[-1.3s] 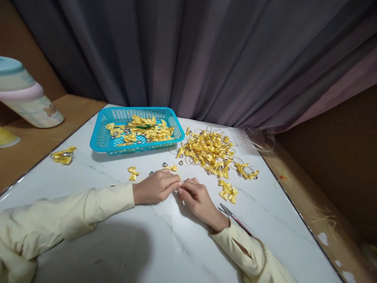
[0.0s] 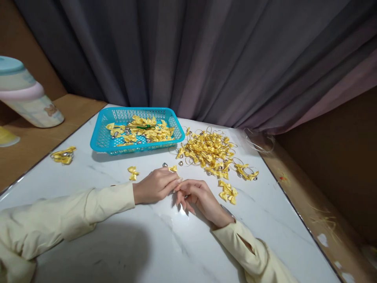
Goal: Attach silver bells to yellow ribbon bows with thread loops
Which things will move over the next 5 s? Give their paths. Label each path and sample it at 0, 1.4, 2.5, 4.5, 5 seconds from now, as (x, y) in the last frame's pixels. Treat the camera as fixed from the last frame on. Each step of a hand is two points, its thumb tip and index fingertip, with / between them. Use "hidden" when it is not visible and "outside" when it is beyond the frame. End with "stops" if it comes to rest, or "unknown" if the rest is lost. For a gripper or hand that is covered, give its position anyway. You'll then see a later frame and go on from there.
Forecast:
right hand: (182, 187)/(176, 192) (185, 193)/(179, 198) (184, 193)/(177, 198) (178, 221)/(177, 219) (184, 206)/(187, 217)

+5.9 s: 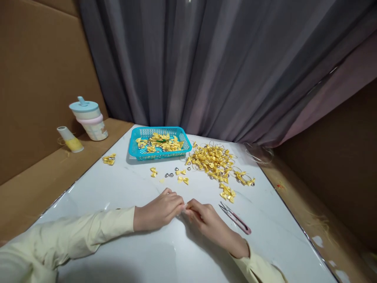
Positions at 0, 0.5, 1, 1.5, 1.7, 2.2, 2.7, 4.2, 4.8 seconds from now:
yellow ribbon bow: (183, 180) (184, 178) (184, 179) (187, 179) (188, 179) (189, 179) (188, 178) (179, 153) (175, 169)
thin thread loop: hidden hidden hidden hidden hidden hidden hidden (190, 176) (178, 175)
left hand: (185, 206)/(179, 215) (186, 180)/(184, 180) (185, 180)/(182, 180) (186, 173)/(183, 186) (187, 179)/(182, 185) (184, 179)/(187, 176) (179, 178)/(188, 176) (180, 153)/(178, 161) (175, 166)/(173, 176)
right hand: (186, 209)/(186, 216) (194, 189)/(195, 199) (190, 177)/(188, 180) (191, 178)/(189, 183) (191, 177)/(189, 183) (195, 187)/(188, 180) (195, 187)/(187, 181) (194, 178)/(190, 178) (180, 177)/(178, 183)

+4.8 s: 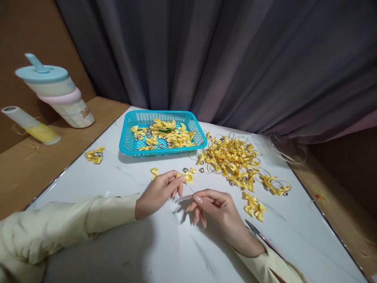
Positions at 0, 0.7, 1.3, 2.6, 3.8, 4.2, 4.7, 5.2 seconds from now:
yellow ribbon bow: (185, 178) (203, 187) (201, 187) (202, 189) (202, 190) (201, 190) (200, 191) (200, 193)
thin thread loop: (191, 189) (207, 197) (205, 197) (205, 198) (204, 198) (203, 198) (201, 199) (200, 200)
left hand: (185, 175)/(182, 188) (204, 187)/(196, 198) (201, 187)/(197, 199) (202, 187)/(195, 199) (205, 191)/(195, 201) (203, 191)/(193, 201) (202, 193)/(195, 203) (202, 195)/(195, 206)
right hand: (195, 196)/(190, 203) (211, 198)/(206, 208) (209, 199)/(204, 209) (209, 200)/(204, 211) (207, 198)/(207, 214) (204, 197)/(205, 215) (203, 198)/(203, 216) (203, 201)/(202, 217)

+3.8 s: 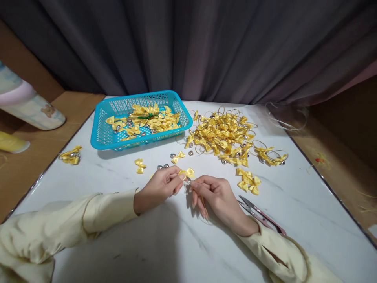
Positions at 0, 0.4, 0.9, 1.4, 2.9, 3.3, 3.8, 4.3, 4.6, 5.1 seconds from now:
right hand: (190, 181)/(193, 197) (189, 180)/(191, 199) (187, 182)/(190, 200) (188, 184)/(190, 201) (190, 187)/(193, 200) (191, 188)/(195, 201) (192, 188)/(196, 201) stops

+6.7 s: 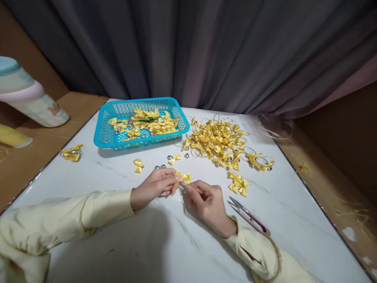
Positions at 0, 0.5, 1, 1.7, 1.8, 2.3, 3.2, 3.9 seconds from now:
thin thread loop: (184, 183) hidden hidden (190, 175) (191, 177) (190, 176) (185, 178) hidden
right hand: (187, 186)/(187, 198) (197, 182)/(189, 182) (194, 184)/(186, 186) (193, 182)/(194, 189) (193, 183)/(193, 194) (192, 181)/(190, 186) (188, 182)/(185, 187) (256, 214)/(250, 207)

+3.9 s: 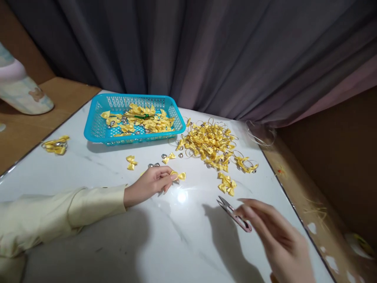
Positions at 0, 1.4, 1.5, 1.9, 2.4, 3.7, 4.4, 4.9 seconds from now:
pink-handled thread snips: (234, 215) (201, 197) (195, 192) (191, 193) stops
left hand: (182, 175)/(172, 185) (178, 177)/(173, 189) (177, 177)/(173, 189) (177, 178)/(167, 193) (179, 180)/(165, 194) (180, 179)/(167, 192) (179, 180)/(167, 191) (180, 180)/(171, 190)
right hand: (243, 210)/(238, 204) (209, 196)/(200, 193) (201, 190)/(193, 192) (186, 194)/(188, 198) stops

